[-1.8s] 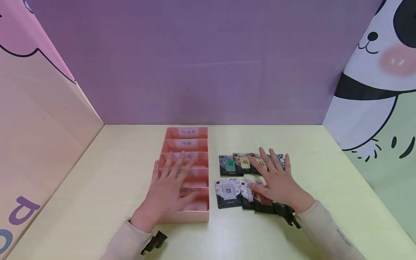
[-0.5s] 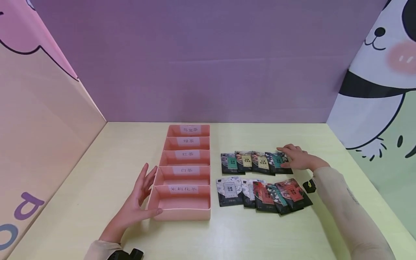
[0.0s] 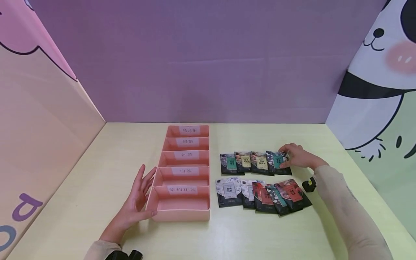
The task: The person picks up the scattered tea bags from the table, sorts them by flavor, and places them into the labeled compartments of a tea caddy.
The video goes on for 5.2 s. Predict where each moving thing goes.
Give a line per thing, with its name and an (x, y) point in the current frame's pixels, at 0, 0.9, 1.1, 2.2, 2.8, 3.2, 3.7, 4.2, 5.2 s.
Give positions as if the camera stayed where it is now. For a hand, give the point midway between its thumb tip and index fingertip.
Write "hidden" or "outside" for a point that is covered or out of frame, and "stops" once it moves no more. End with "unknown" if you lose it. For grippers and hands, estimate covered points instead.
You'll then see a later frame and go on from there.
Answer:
teal-label floral tea bag: (279, 162) (284, 157) (282, 155) (236, 147) (211, 165) (199, 180) (191, 196) (193, 204) (191, 205)
right hand: (271, 158) (282, 149) (281, 146) (238, 138) (214, 155) (204, 170) (195, 187) (196, 200) (197, 209)

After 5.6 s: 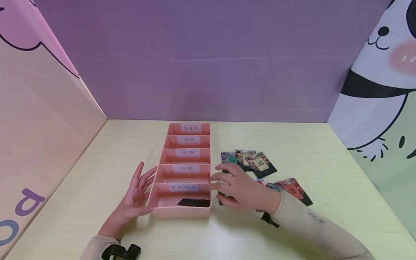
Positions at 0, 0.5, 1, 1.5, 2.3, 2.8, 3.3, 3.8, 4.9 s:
yellow-label tea bag: (261, 165) (261, 165) (261, 165) (263, 165) (264, 164) (267, 163) (266, 159) (257, 151) (220, 131)
right hand: (207, 190) (236, 160) (250, 158) (251, 160) (255, 158) (260, 152) (261, 148) (254, 142) (220, 125)

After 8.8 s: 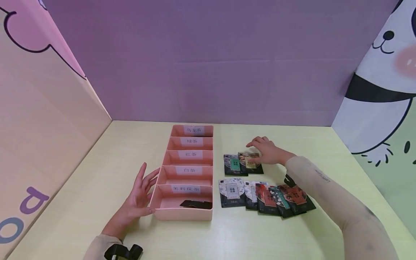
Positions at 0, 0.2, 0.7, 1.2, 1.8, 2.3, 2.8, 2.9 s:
yellow-label tea bag: (250, 162) (250, 162) (250, 161) (251, 161) (251, 161) (251, 159) (248, 149) (247, 148)
right hand: (240, 153) (242, 157) (241, 158) (243, 155) (247, 152) (247, 149) (246, 140) (245, 138)

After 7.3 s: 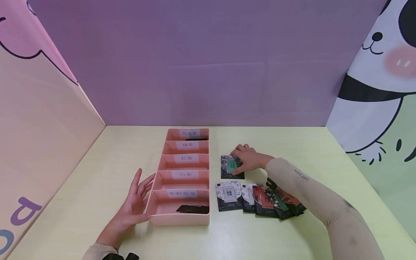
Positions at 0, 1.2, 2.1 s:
green-label tea bag: (232, 167) (235, 159) (228, 144)
right hand: (224, 163) (232, 149) (228, 135)

